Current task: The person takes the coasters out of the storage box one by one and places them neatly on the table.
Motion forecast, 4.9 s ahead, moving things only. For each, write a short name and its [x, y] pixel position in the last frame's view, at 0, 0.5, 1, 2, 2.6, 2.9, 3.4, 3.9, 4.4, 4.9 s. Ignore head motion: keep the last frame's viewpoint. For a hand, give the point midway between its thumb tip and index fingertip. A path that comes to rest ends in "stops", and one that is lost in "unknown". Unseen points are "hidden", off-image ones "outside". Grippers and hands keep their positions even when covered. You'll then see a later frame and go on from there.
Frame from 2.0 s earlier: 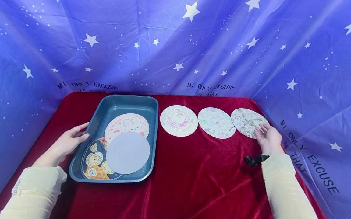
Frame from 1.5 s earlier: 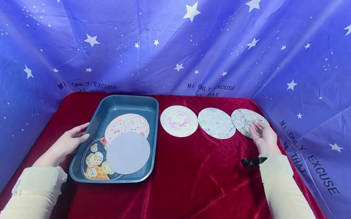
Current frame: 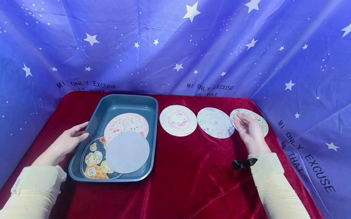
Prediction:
right hand: [247, 114] [237, 111] [233, 110] [222, 109] [217, 110] [211, 111] [204, 116] [198, 117] [192, 120] [185, 121]

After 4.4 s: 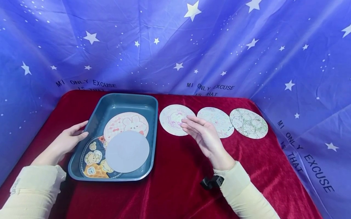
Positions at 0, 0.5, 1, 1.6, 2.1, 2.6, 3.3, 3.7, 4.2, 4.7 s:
right hand: [192, 120] [185, 121] [179, 121] [172, 120] [168, 121] [163, 119] [156, 123] [153, 126] [147, 130] [141, 134]

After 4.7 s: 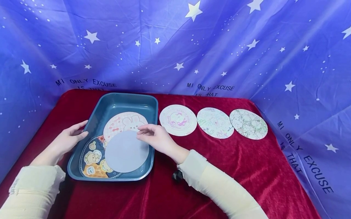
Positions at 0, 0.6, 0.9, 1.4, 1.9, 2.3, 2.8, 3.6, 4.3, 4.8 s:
right hand: [141, 134] [136, 137] [134, 138] [135, 134] [137, 134] [139, 140] stops

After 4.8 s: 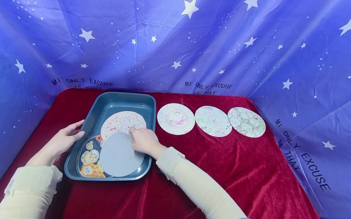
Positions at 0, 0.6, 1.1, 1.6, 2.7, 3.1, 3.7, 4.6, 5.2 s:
plain gray round coaster: [122, 154] [120, 151] [119, 143] [120, 135] [139, 130] [145, 129] [157, 132] [168, 135] [173, 136]
right hand: [136, 139] [133, 133] [136, 129] [140, 124] [159, 122] [166, 123] [179, 127] [190, 133] [195, 134]

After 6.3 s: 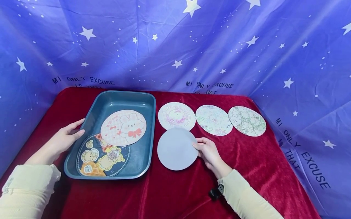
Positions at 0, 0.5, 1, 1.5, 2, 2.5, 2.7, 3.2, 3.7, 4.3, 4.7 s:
right hand: [197, 143] [196, 145] [195, 147] [194, 147] [194, 149] [196, 150] [196, 151] [197, 151] [198, 149] [197, 146] [196, 139]

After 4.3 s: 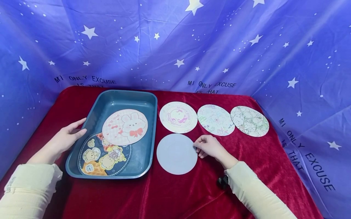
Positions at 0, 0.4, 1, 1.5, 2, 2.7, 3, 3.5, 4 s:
right hand: [199, 146] [198, 139] [195, 134] [191, 131] [185, 129] [177, 128] [174, 128] [168, 127] [161, 126]

